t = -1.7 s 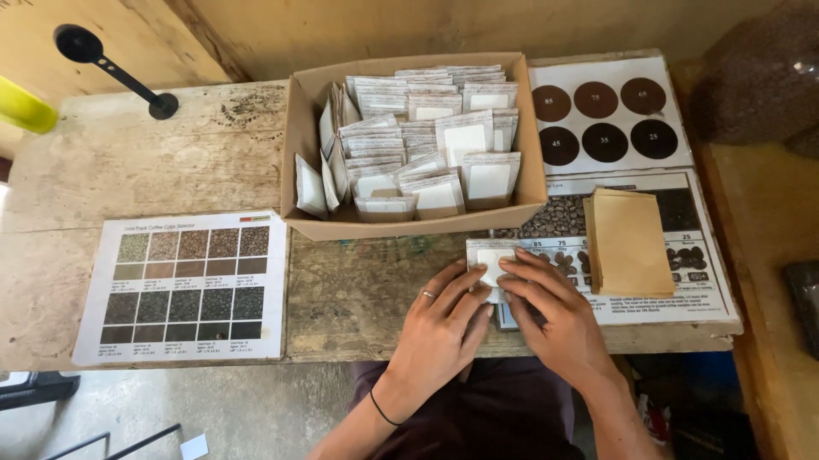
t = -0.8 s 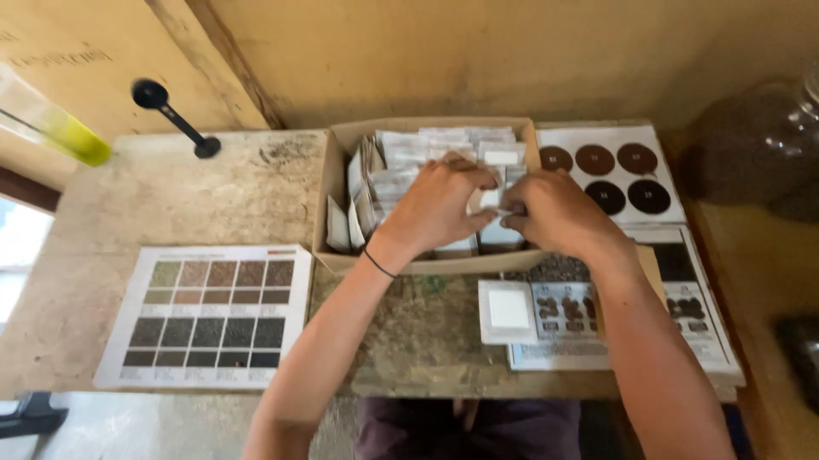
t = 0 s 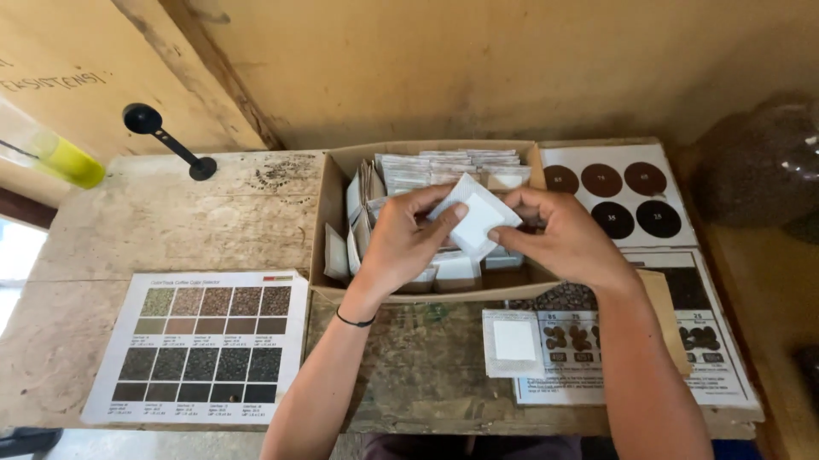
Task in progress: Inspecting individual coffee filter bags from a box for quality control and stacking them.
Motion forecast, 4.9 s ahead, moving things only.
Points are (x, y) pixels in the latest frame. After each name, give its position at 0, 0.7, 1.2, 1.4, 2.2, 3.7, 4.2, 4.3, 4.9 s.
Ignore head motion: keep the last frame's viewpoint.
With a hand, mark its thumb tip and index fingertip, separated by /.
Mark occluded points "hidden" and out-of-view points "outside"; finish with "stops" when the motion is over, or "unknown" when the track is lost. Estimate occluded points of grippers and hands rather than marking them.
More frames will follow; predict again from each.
white coffee filter bag: (473, 218) (487, 235) (490, 246) (489, 251) (500, 232) (478, 234) (476, 241) (474, 244) (472, 249)
left hand: (468, 202)/(469, 184) (473, 222)/(477, 207) (472, 222)/(474, 218) (477, 219)/(478, 217) (481, 227)/(483, 228) (469, 231)/(479, 220) (472, 225)/(478, 216) (477, 223)/(481, 214) (467, 214)/(474, 222)
right hand: (487, 231)/(490, 220) (492, 220)/(494, 222) (495, 223)/(496, 211) (489, 223)/(487, 215) (498, 208)/(499, 187) (490, 212)/(494, 222) (488, 226)/(491, 219) (487, 231)/(492, 220) (488, 230)/(488, 231)

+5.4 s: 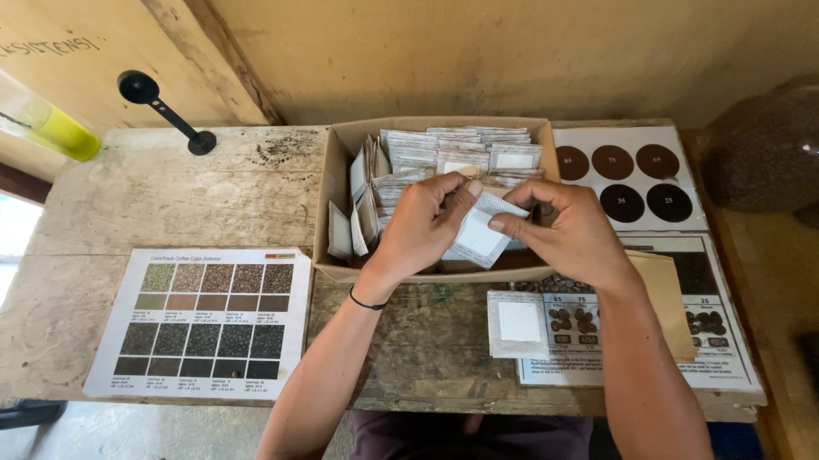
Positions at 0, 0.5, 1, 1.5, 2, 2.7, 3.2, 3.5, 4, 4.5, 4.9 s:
white coffee filter bag: (485, 230) (485, 230) (487, 232) (495, 219) (501, 199) (503, 212) (496, 199) (506, 201) (498, 196) (497, 192) (504, 197)
left hand: (472, 185)/(480, 208) (474, 188)/(474, 212) (480, 192)/(477, 212) (492, 202)/(483, 217) (481, 208)/(467, 207) (483, 204)/(473, 212) (471, 184)/(475, 177) (484, 199)/(473, 202) (474, 198)/(467, 208) (473, 194)/(466, 205) (478, 200)/(473, 206)
right hand: (495, 217)/(500, 214) (495, 219)/(503, 219) (497, 213)/(500, 214) (501, 203)/(507, 209) (507, 218)/(519, 204) (522, 176)/(520, 191) (493, 239)/(489, 191) (510, 200)/(516, 186) (521, 200)/(527, 167) (511, 214)/(516, 185) (514, 208)/(529, 193)

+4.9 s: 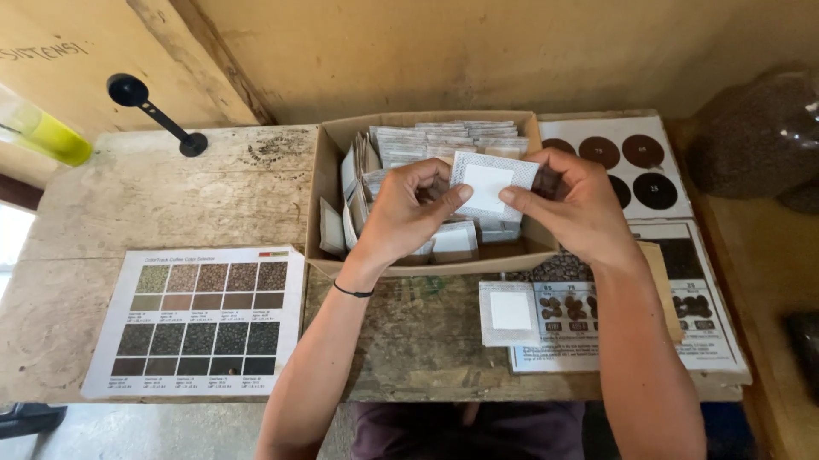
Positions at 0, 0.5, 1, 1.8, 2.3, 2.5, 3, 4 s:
white coffee filter bag: (489, 187) (539, 261) (499, 345) (512, 315) (511, 315) (515, 314) (514, 313) (508, 309)
left hand: (464, 190)/(459, 196) (500, 237)/(494, 243) (493, 339)/(488, 337) (493, 320)/(485, 307) (487, 319)/(482, 306) (485, 320)/(484, 303) (496, 327)/(493, 315) (473, 191)/(482, 165)
right hand: (499, 196)/(512, 181) (547, 271)/(551, 271) (529, 346)/(542, 338) (532, 315)/(539, 311) (537, 313)/(541, 311) (539, 325)/(534, 314) (518, 342)/(508, 329) (503, 188)/(502, 174)

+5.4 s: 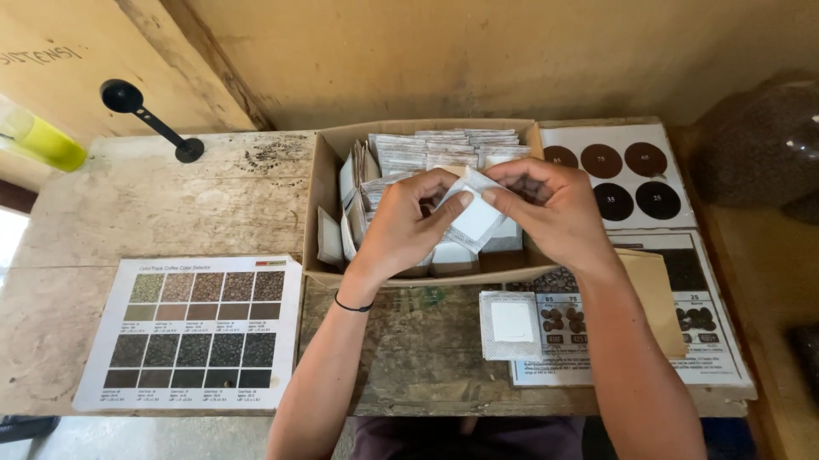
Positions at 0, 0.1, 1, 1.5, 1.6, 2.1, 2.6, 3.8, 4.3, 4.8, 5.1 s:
white coffee filter bag: (475, 211) (472, 210) (466, 227) (466, 227) (469, 222) (465, 228) (464, 226) (454, 210) (469, 205) stops
left hand: (466, 194)/(475, 193) (467, 190)/(474, 192) (447, 182)/(441, 217) (455, 195)/(456, 214) (448, 191)/(447, 216) (456, 190)/(459, 211) (448, 188)/(456, 212) (447, 191)/(444, 182) (431, 165)/(452, 178) (467, 214)/(466, 203) (463, 214)/(463, 201)
right hand: (482, 195)/(486, 175) (484, 192)/(484, 178) (482, 194)/(484, 179) (472, 199)/(469, 186) (475, 195)/(471, 184) (477, 192)/(470, 194) (478, 188)/(476, 204) (500, 196)/(472, 181) (483, 202)/(488, 197) (503, 172)/(503, 181) (496, 176)/(495, 181)

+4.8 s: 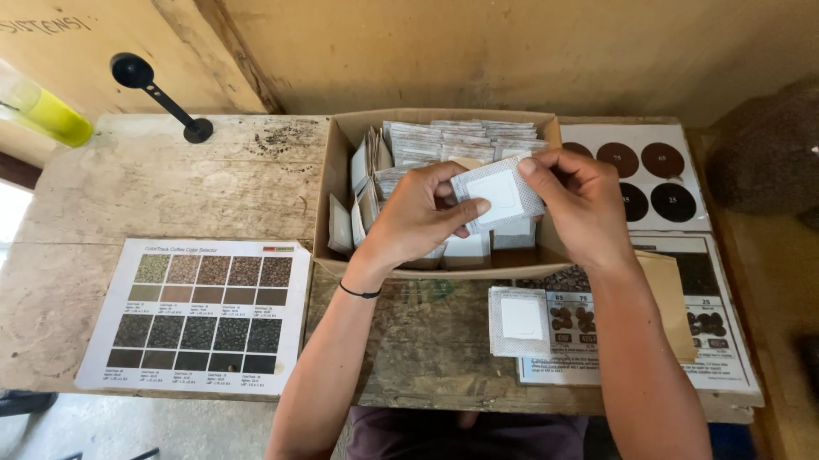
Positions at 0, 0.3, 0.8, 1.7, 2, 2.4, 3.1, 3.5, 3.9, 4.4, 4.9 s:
white coffee filter bag: (496, 194) (493, 193) (485, 176) (492, 199) (492, 207) (490, 208) (488, 195) (494, 198) (493, 193) (521, 229) (527, 280)
left hand: (485, 204)/(484, 193) (481, 203)/(481, 190) (475, 191)/(473, 178) (480, 205)/(481, 190) (482, 205)/(485, 197) (484, 203)/(488, 198) (474, 191)/(479, 183) (481, 202)/(485, 190) (487, 197)/(492, 182) (495, 217)/(522, 183) (521, 311)/(496, 260)
right hand: (524, 162)/(523, 171) (518, 165)/(516, 171) (513, 170)/(518, 189) (503, 188)/(521, 210) (497, 186)/(513, 208) (499, 181)/(502, 197) (497, 184)/(502, 193) (493, 195)/(503, 196) (506, 221)/(509, 181) (546, 226)/(542, 180) (550, 305)/(571, 267)

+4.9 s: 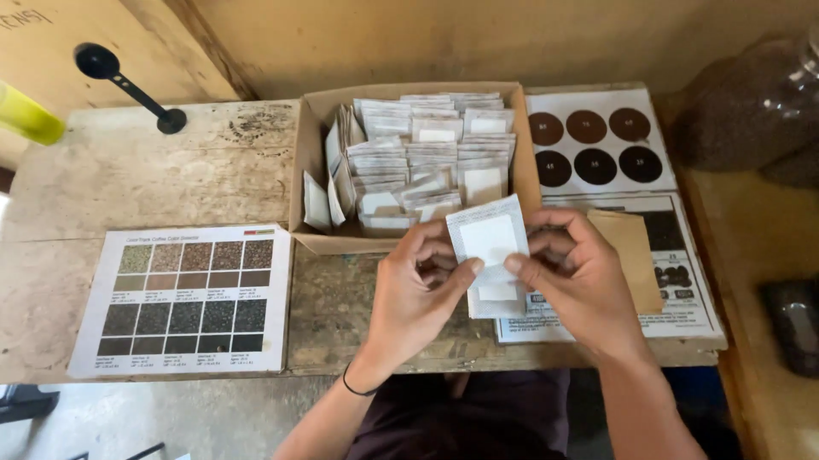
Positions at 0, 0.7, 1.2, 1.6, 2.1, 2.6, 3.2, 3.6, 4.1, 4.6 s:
white coffee filter bag: (489, 239) (499, 285) stops
white coffee filter bag: (482, 184) (482, 184) (482, 184) (482, 184) (482, 184) (482, 184) (482, 184) (482, 184) (482, 184) (465, 189)
left hand: (481, 266)/(457, 222) (480, 294)/(474, 284) (459, 295)/(453, 262) (472, 308)/(464, 261) (485, 321)/(489, 284) (490, 321)/(490, 303) (484, 325)/(485, 315) (478, 290)/(471, 288) (441, 167)/(448, 155) (428, 168)/(435, 162)
right hand: (511, 261)/(530, 224) (517, 290)/(529, 290) (535, 296)/(546, 267) (512, 303)/(526, 261) (503, 318)/(499, 290) (501, 317)/(495, 296) (500, 328)/(496, 311) (532, 275)/(528, 291) (479, 180)/(471, 178) (447, 200)/(447, 200)

